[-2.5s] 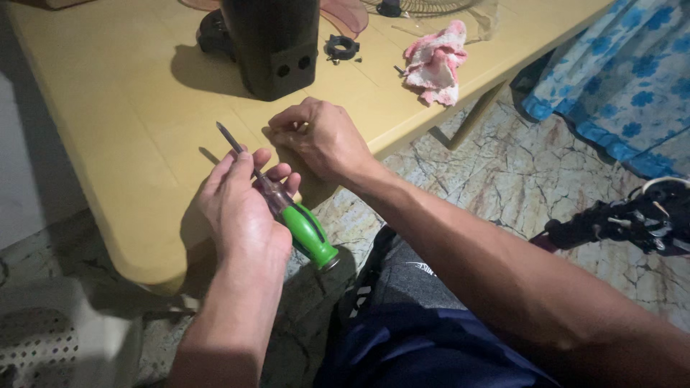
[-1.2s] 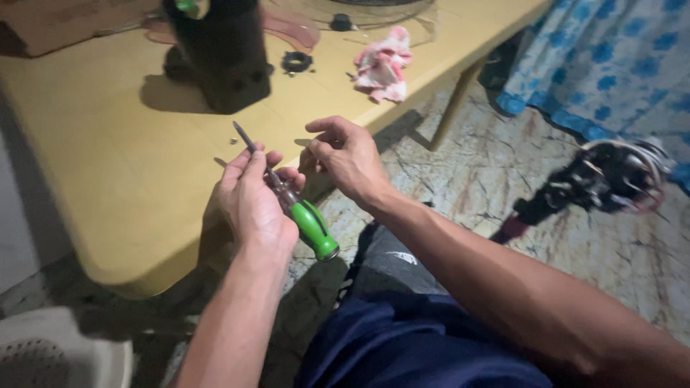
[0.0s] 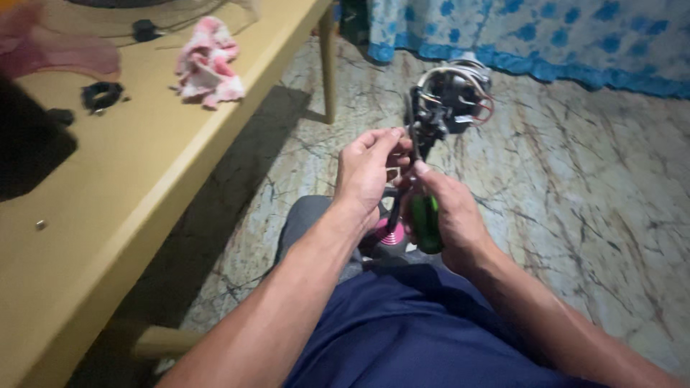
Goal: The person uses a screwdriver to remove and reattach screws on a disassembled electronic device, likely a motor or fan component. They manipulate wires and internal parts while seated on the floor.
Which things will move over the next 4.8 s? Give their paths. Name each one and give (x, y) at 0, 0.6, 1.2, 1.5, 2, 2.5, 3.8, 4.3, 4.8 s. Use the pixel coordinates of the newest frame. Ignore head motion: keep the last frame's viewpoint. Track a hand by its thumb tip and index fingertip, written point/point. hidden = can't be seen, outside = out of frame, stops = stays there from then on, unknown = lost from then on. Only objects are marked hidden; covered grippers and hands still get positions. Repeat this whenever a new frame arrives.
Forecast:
green-handled screwdriver: (422, 199) (497, 208) (498, 200) (501, 192) (508, 185) (514, 201) (517, 131) stops
stand fan with exposed motor: (451, 99) (451, 99) (458, 105) (457, 108) (459, 111) stops
left hand: (394, 134)/(399, 138) (436, 142)/(442, 135) (468, 135)/(472, 132) (464, 133)/(478, 128) (473, 131)/(479, 122) (478, 134)/(476, 122) (471, 136)/(471, 136) (477, 131)/(477, 132) (469, 130)/(475, 131)
right hand: (423, 165)/(400, 186) (502, 186)/(477, 200) (501, 185)/(478, 191) (504, 179)/(486, 190) (513, 177)/(495, 175) (515, 191)/(499, 193) (490, 130)/(493, 138) (497, 131)/(499, 137) (496, 131)/(504, 138)

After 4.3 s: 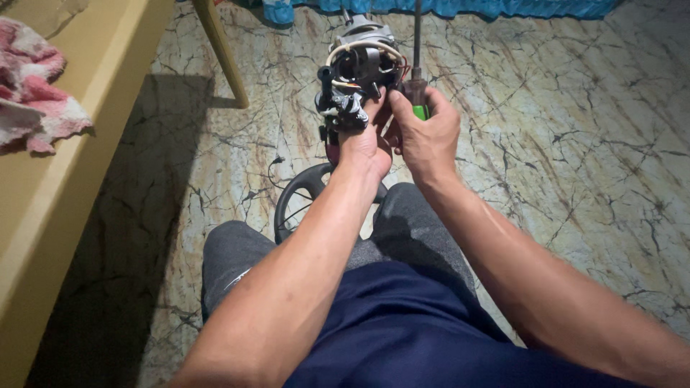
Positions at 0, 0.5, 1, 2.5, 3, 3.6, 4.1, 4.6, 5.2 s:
green-handled screwdriver: (416, 92) (417, 90) (424, 83) (419, 174) (416, 179) (419, 181) (419, 179) (424, 174) (434, 174)
stand fan with exposed motor: (358, 74) (359, 73) (358, 71) (353, 72) (357, 73) (363, 75) (364, 73) (366, 71) (373, 73)
left hand: (379, 92)/(380, 92) (371, 93)/(378, 91) (370, 93)/(367, 84) (370, 118)/(350, 103) (319, 89)/(291, 30) (371, 101)/(365, 21) (379, 96)/(366, 31) (380, 93)/(376, 31) (387, 92)/(378, 35)
right hand: (393, 93)/(398, 98) (394, 92)/(405, 97) (407, 92)/(408, 94) (419, 164)/(404, 167) (414, 171)/(404, 176) (423, 173)/(411, 179) (429, 173)/(417, 184) (433, 165)/(405, 173) (440, 159)/(412, 171)

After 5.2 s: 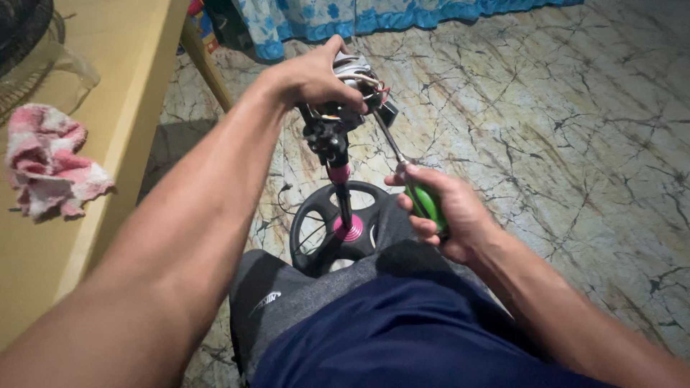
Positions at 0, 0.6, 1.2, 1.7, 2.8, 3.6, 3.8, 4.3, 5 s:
green-handled screwdriver: (411, 181) (403, 173) (404, 176) (408, 172) (405, 170) (410, 162) (415, 166) (427, 164) (425, 155)
stand fan with exposed motor: (343, 95) (334, 96) (333, 98) (336, 99) (334, 97) (339, 95) (341, 101) (352, 106) (346, 105)
left hand: (358, 111)/(344, 60) (351, 109)/(337, 61) (349, 109)/(335, 60) (352, 109)/(336, 62) (349, 106)/(334, 61) (356, 104)/(333, 58) (354, 107)/(326, 44) (375, 82)/(352, 75) (368, 79)/(345, 69)
right hand: (412, 166)/(390, 181) (395, 170)/(400, 193) (411, 167)/(406, 180) (405, 173)/(403, 178) (401, 167)/(397, 176) (418, 157)/(411, 182) (428, 160)/(411, 171) (428, 150)/(406, 171) (414, 161)/(419, 181)

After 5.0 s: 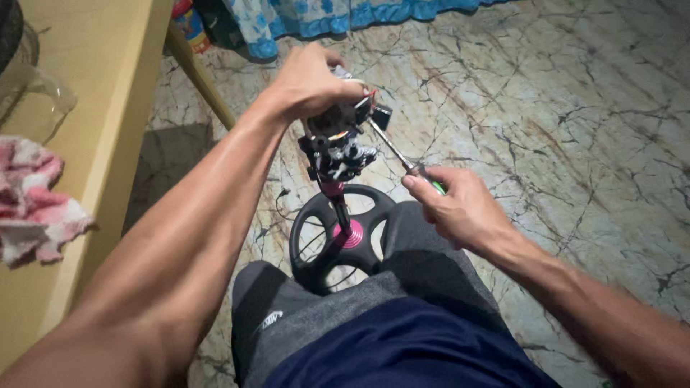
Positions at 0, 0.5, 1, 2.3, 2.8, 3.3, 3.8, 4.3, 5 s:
green-handled screwdriver: (422, 176) (430, 169) (429, 172) (427, 165) (414, 183) (415, 178) (413, 176) (403, 185) (401, 184)
stand fan with exposed motor: (339, 119) (340, 123) (338, 120) (335, 111) (333, 113) (330, 110) (325, 106) stops
left hand: (362, 93)/(338, 79) (357, 101)/(340, 84) (360, 103)/(349, 80) (354, 110)/(326, 52) (293, 75)/(281, 70) (354, 164)/(357, 162) (349, 116)/(370, 112) (344, 117)/(358, 104) (341, 115)/(360, 103)
right hand: (410, 183)/(416, 202) (443, 166)/(432, 173) (414, 177)/(441, 182) (420, 173)/(425, 170) (403, 176)/(414, 186) (410, 167)/(407, 183) (392, 166)/(407, 184) (397, 173)/(391, 179) (393, 175)/(403, 195)

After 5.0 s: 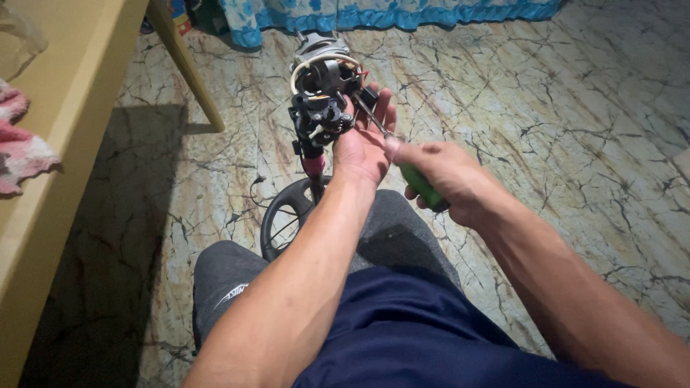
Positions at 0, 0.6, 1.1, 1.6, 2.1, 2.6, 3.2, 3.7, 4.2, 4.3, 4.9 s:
right hand: (396, 148)/(402, 170) (403, 143)/(397, 161) (403, 150)/(397, 161) (406, 146)/(395, 157) (403, 148)/(394, 159) (410, 152)/(400, 161) (408, 170)/(404, 169) (406, 168)/(412, 164) (398, 164)/(401, 166) (400, 159)/(402, 173) (416, 138)/(391, 165)

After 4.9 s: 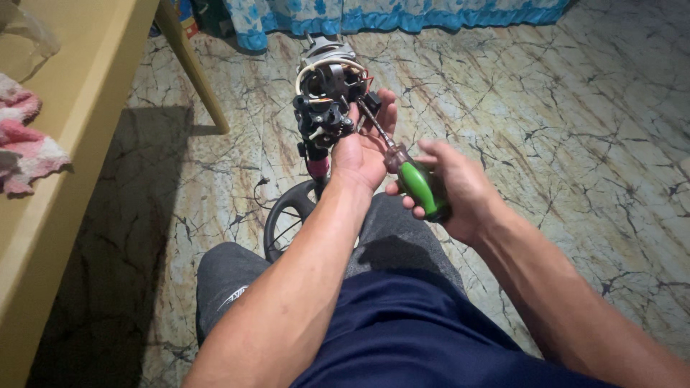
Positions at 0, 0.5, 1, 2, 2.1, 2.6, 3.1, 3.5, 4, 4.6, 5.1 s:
green-handled screwdriver: (403, 167) (403, 167) (402, 167) (404, 166) (403, 166) (406, 162) (407, 167) (407, 164) (406, 167) (409, 171) (409, 185)
left hand: (352, 103)/(373, 95) (350, 101)/(370, 94) (354, 97)/(374, 91) (358, 99)/(370, 91) (357, 100)/(367, 91) (354, 98)/(369, 91) (355, 99)/(367, 94) (355, 97)/(364, 93) (361, 96)/(363, 95) (357, 102)/(367, 101) (358, 112)/(367, 114)
right hand: (420, 138)/(394, 165) (408, 151)/(398, 162) (411, 151)/(397, 161) (419, 138)/(398, 160) (423, 146)/(394, 164) (403, 165)/(409, 170) (412, 155)/(408, 177) (410, 153)/(409, 172) (405, 151)/(401, 169) (404, 172)/(408, 165) (409, 190)/(411, 181)

